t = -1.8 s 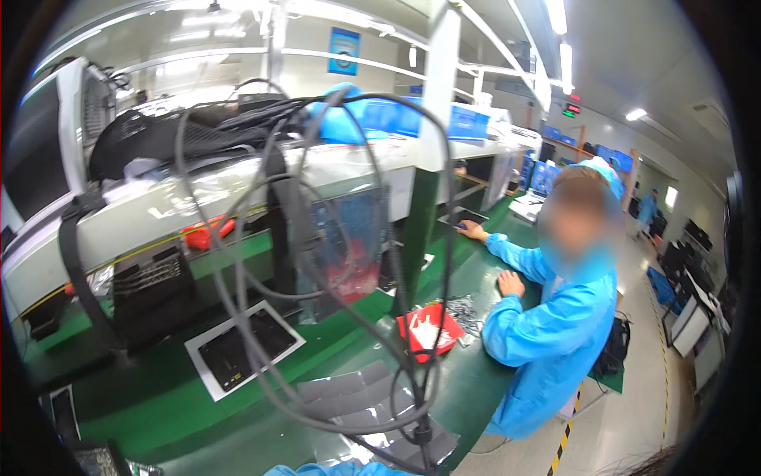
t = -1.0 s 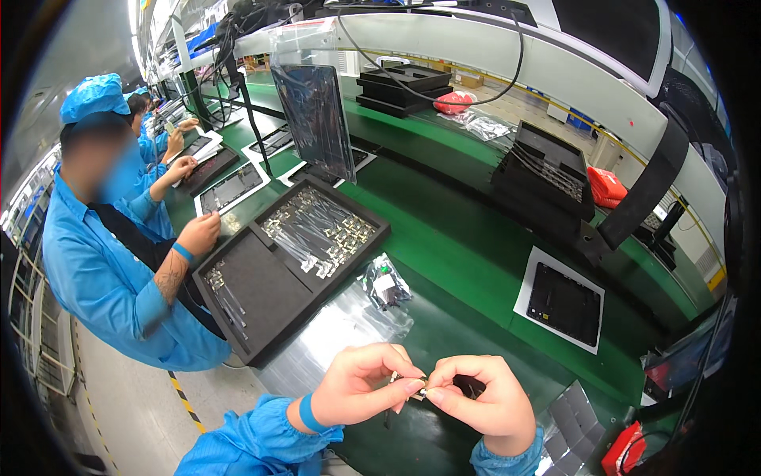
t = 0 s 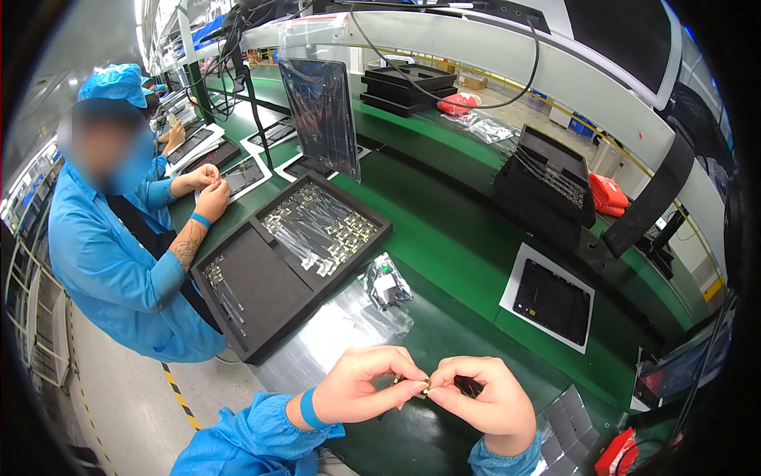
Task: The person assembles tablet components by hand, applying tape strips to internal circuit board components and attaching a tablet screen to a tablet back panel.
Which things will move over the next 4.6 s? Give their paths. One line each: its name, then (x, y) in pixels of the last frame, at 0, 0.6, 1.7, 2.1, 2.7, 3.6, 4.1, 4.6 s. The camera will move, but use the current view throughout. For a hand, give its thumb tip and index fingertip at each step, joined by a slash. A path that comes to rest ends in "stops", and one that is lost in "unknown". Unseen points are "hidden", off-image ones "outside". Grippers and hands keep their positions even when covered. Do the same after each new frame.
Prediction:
thin flex cable with metal connector: (416, 388) (419, 388) (422, 395) (418, 398) (418, 403) (418, 393) (270, 223) hidden
left hand: (418, 388)/(420, 382) (416, 390)/(419, 384) (417, 395)/(423, 386) (412, 396)/(414, 390) (412, 403)/(415, 395) (413, 388)/(416, 384) (251, 216)/(248, 213) (208, 227)/(208, 227)
right hand: (430, 393)/(429, 393) (431, 395)/(429, 393) (433, 402)/(435, 400) (430, 405)/(432, 402) (430, 410)/(432, 409) (426, 396)/(427, 395) (504, 331)/(503, 328) (533, 300)/(540, 299)

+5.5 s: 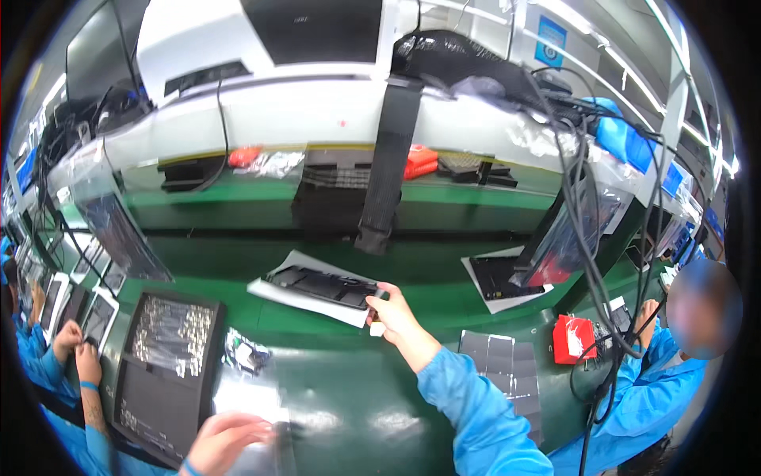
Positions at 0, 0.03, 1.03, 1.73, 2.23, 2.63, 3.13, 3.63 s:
black tablet back panel: (323, 286) (330, 291) (396, 413) stops
white paper sheet: (317, 292) (324, 296) (392, 404) stops
black tape strip: hidden hidden hidden hidden (528, 421) (430, 443) (416, 427) (406, 391)
left hand: (237, 432)/(252, 422) (264, 426)/(282, 415) (350, 460)/(335, 457) (504, 413)/(518, 388) (507, 416)/(518, 396) (416, 469)/(425, 445) (398, 423)/(400, 411) (398, 390)/(401, 383)
right hand: (371, 298)/(377, 291) (374, 305)/(380, 296) (504, 440)/(494, 427) (515, 439)/(506, 429) (525, 433)/(518, 426) (440, 450)/(435, 452) (431, 434)/(433, 431) (428, 437)/(417, 414)

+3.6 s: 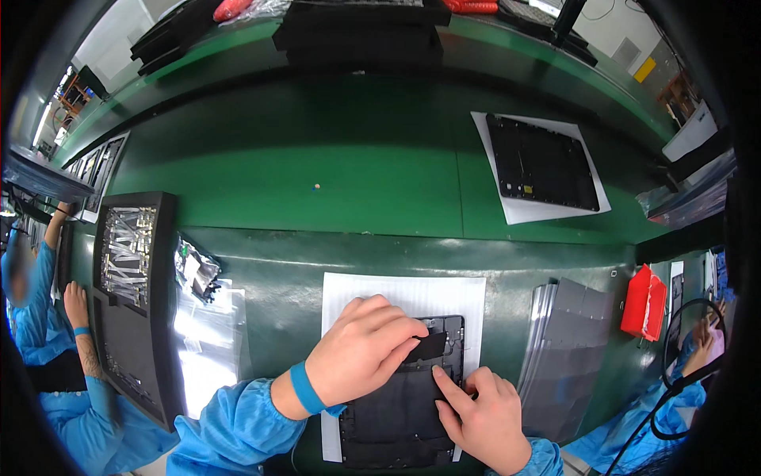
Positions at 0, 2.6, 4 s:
left hand: (413, 342)/(419, 334) (403, 358)/(425, 347) (402, 317)/(427, 282)
right hand: (443, 406)/(436, 374) (439, 406)/(436, 368) (414, 343)/(434, 325)

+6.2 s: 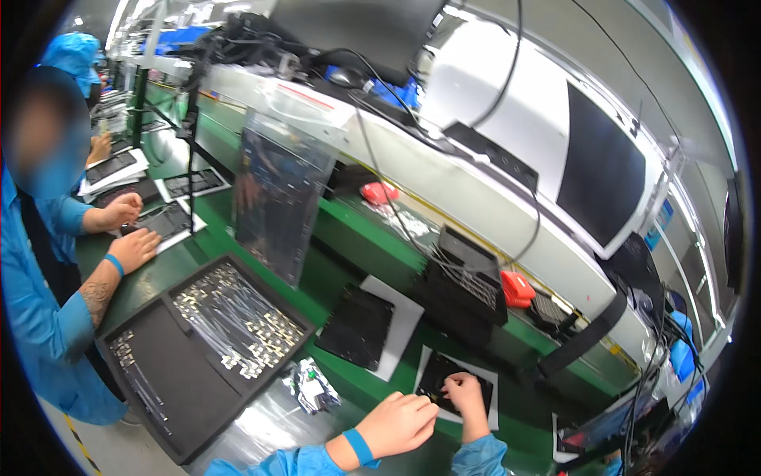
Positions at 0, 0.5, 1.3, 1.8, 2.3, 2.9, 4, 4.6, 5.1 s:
black tablet back panel: (455, 386) (455, 386) (463, 422) (427, 475) outside stops
white paper sheet: (455, 389) (455, 389) (454, 427) (422, 471) outside outside stops
left hand: (432, 422)/(428, 418) (425, 440)/(422, 436) outside (396, 453)/(403, 452) outside outside outside outside (432, 472)/(432, 464)
right hand: (448, 380)/(446, 380) (481, 408)/(486, 410) (493, 430)/(481, 449) outside outside outside outside outside outside

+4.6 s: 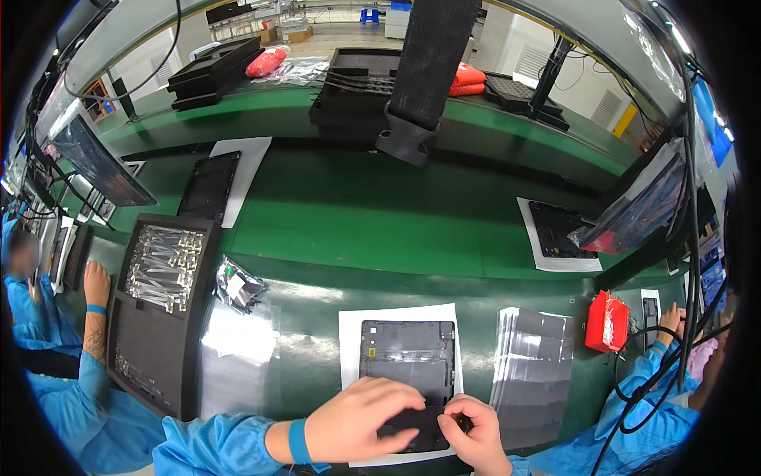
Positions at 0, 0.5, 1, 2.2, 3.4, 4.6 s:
black tape strip: (419, 421) (421, 346) (419, 352) (425, 354) (425, 343) hidden
left hand: (415, 431)/(423, 405) (414, 337)/(407, 326) (413, 344)/(409, 338) (415, 346)/(411, 344) (415, 356)/(432, 315) (398, 300)/(404, 286)
right hand: (442, 423)/(439, 414) (441, 390)/(437, 365) (438, 402)/(429, 377) (442, 403)/(432, 378) (449, 380)/(447, 340) (397, 356)/(408, 353)

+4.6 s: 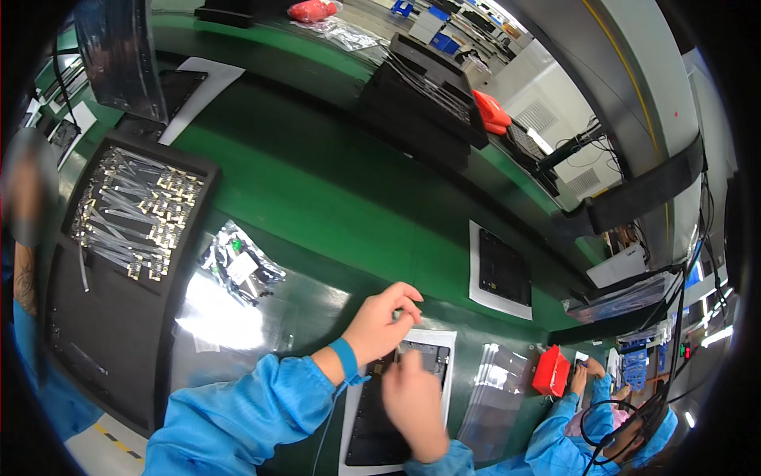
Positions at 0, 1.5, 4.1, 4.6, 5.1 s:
black tablet back panel: (392, 407) (466, 288) (280, 153) stops
white paper sheet: (395, 402) (451, 276) (280, 157) stops
black tablet back panel: (504, 268) hidden hidden hidden (435, 357)
white paper sheet: (499, 273) hidden hidden hidden (429, 353)
left hand: (407, 316)/(416, 303) (473, 296)/(473, 277) (409, 247)/(407, 233) (403, 264)/(404, 236) (366, 352)/(363, 326)
right hand: (392, 368)/(403, 368) (482, 300)/(477, 294) unknown

